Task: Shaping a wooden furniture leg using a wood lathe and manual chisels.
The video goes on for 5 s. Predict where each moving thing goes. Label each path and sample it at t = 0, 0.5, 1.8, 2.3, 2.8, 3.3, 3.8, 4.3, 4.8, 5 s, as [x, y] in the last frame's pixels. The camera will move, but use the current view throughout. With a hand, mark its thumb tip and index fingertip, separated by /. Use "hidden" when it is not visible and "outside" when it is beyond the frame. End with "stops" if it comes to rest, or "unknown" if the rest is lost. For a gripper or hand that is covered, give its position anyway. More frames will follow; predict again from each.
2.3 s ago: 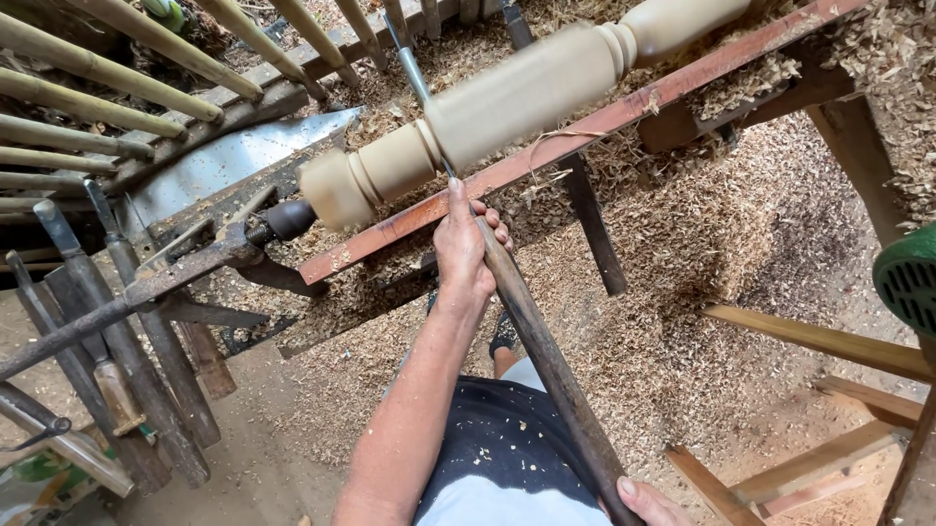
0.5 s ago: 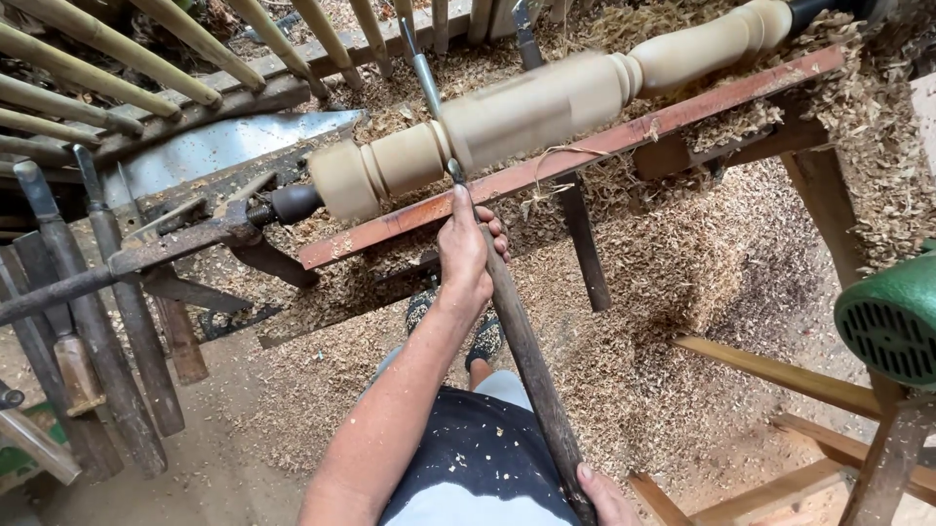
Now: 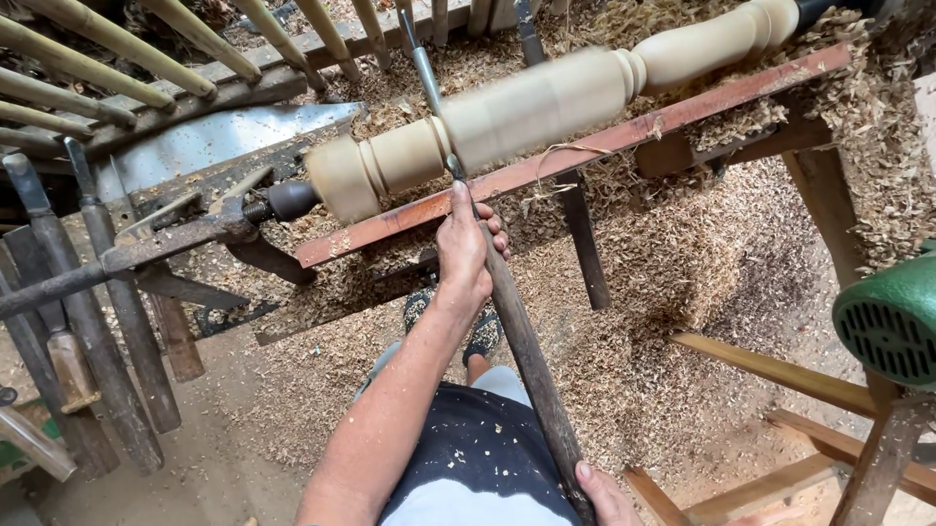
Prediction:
left hand: [454, 184]/[484, 214] [447, 185]/[477, 214] [452, 184]/[490, 207] [441, 185]/[485, 207] [435, 185]/[481, 206] [433, 183]/[479, 203] [430, 182]/[477, 201] [428, 183]/[475, 201] [439, 185]/[485, 200] [442, 194]/[482, 208]

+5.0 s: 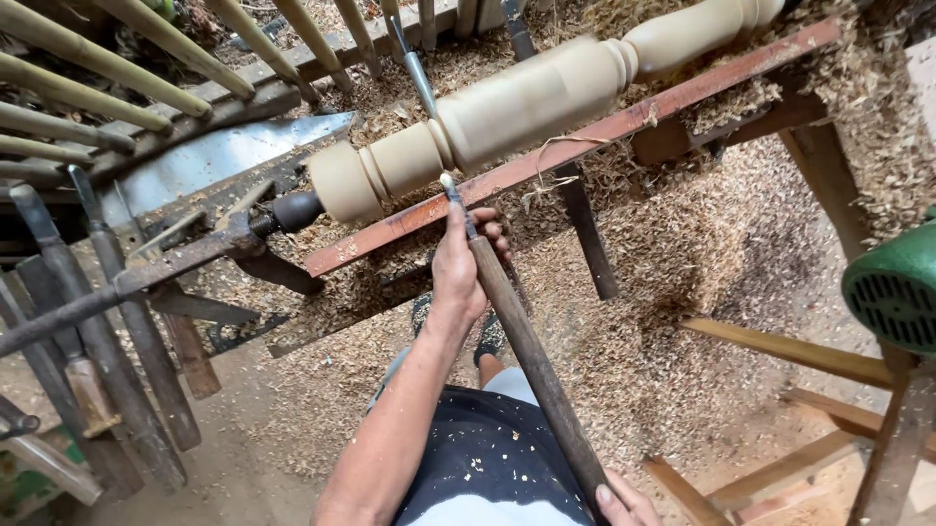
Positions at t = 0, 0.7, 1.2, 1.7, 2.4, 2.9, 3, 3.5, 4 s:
long wooden-handled turning chisel: [529, 351] [508, 352] [506, 353] [503, 353] [499, 352] [497, 349] [497, 349] stops
left hand: [447, 207]/[487, 217] [437, 203]/[478, 220] [439, 199]/[481, 219] [434, 201]/[482, 213] [435, 199]/[481, 219] [431, 196]/[478, 217] stops
right hand: [596, 493]/[587, 466] [560, 509]/[557, 486] [559, 510]/[546, 491] [556, 514]/[555, 489] [556, 513]/[544, 490] [558, 513]/[545, 491] [558, 512]/[544, 491] [561, 505]/[541, 486] [566, 504]/[542, 488]

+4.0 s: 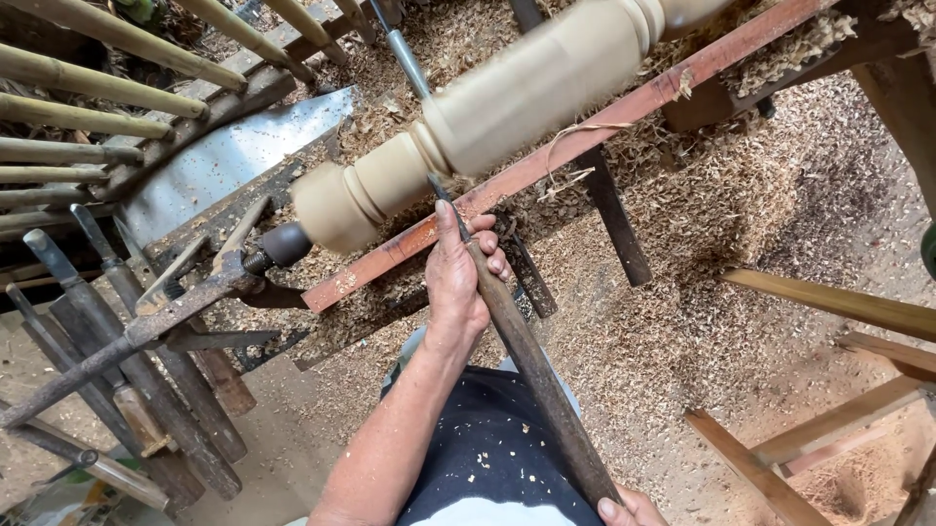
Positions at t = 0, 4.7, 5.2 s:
long wooden-handled turning chisel: [524, 349] [490, 369] [489, 372]
left hand: [435, 207]/[489, 222] [392, 223]/[438, 244] [391, 226]/[439, 248]

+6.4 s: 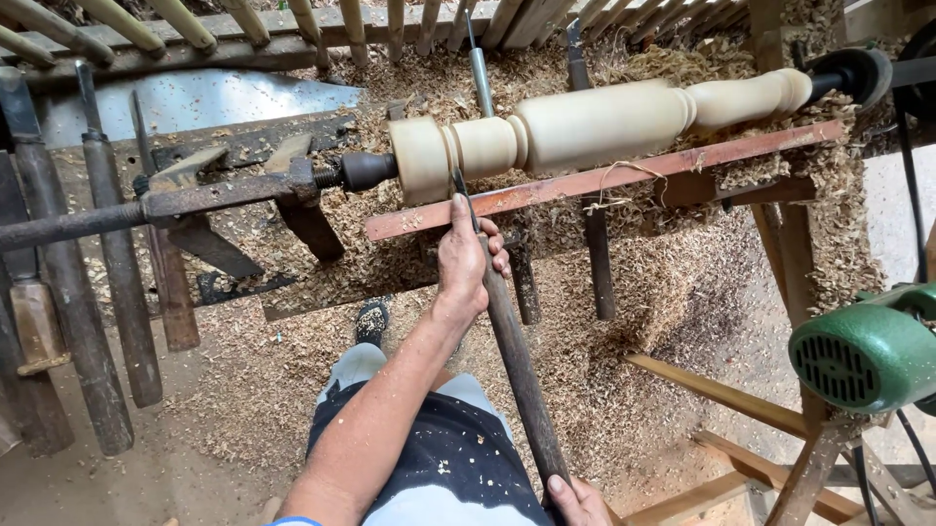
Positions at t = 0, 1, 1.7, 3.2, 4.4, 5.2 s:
long wooden-handled turning chisel: [510, 349] [526, 344] [497, 356] stops
right hand: [556, 479]/[550, 500] [581, 492]/[582, 487] [514, 498]/[522, 475] [507, 501]/[517, 479] [519, 505]/[507, 478] [525, 509]/[511, 481]

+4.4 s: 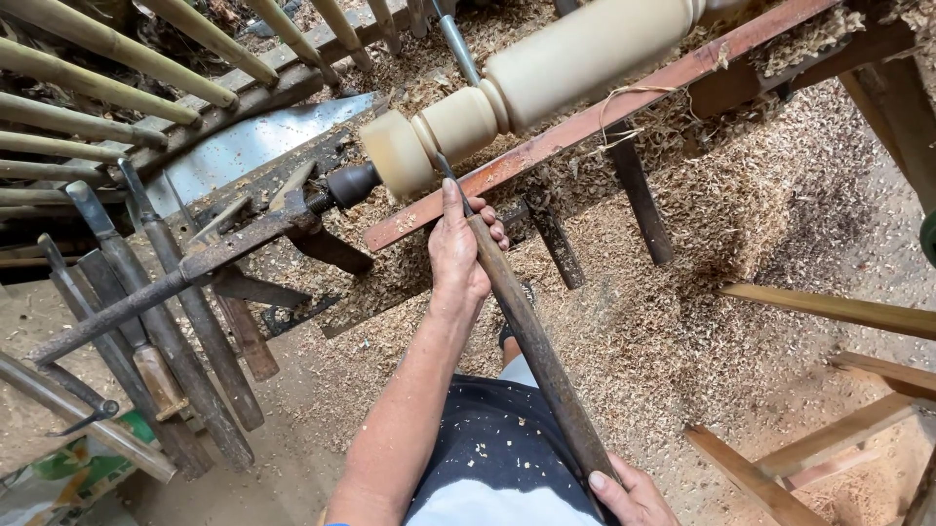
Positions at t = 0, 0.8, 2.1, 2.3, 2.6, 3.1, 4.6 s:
long wooden-handled turning chisel: [528, 333] [529, 333] [538, 329] [573, 340] [634, 403] [626, 399] [570, 321]
left hand: [444, 184]/[478, 205] [444, 188]/[477, 208] [452, 193]/[483, 201] [550, 282]/[569, 268] [670, 422]/[690, 397] [685, 445]/[707, 419] [524, 296]/[512, 269]
right hand: [594, 474]/[580, 448] [601, 477]/[585, 450] [601, 452]/[591, 442] [592, 434]/[603, 414] [596, 396]/[604, 373] [586, 359]/[581, 345] [628, 389]/[621, 357]

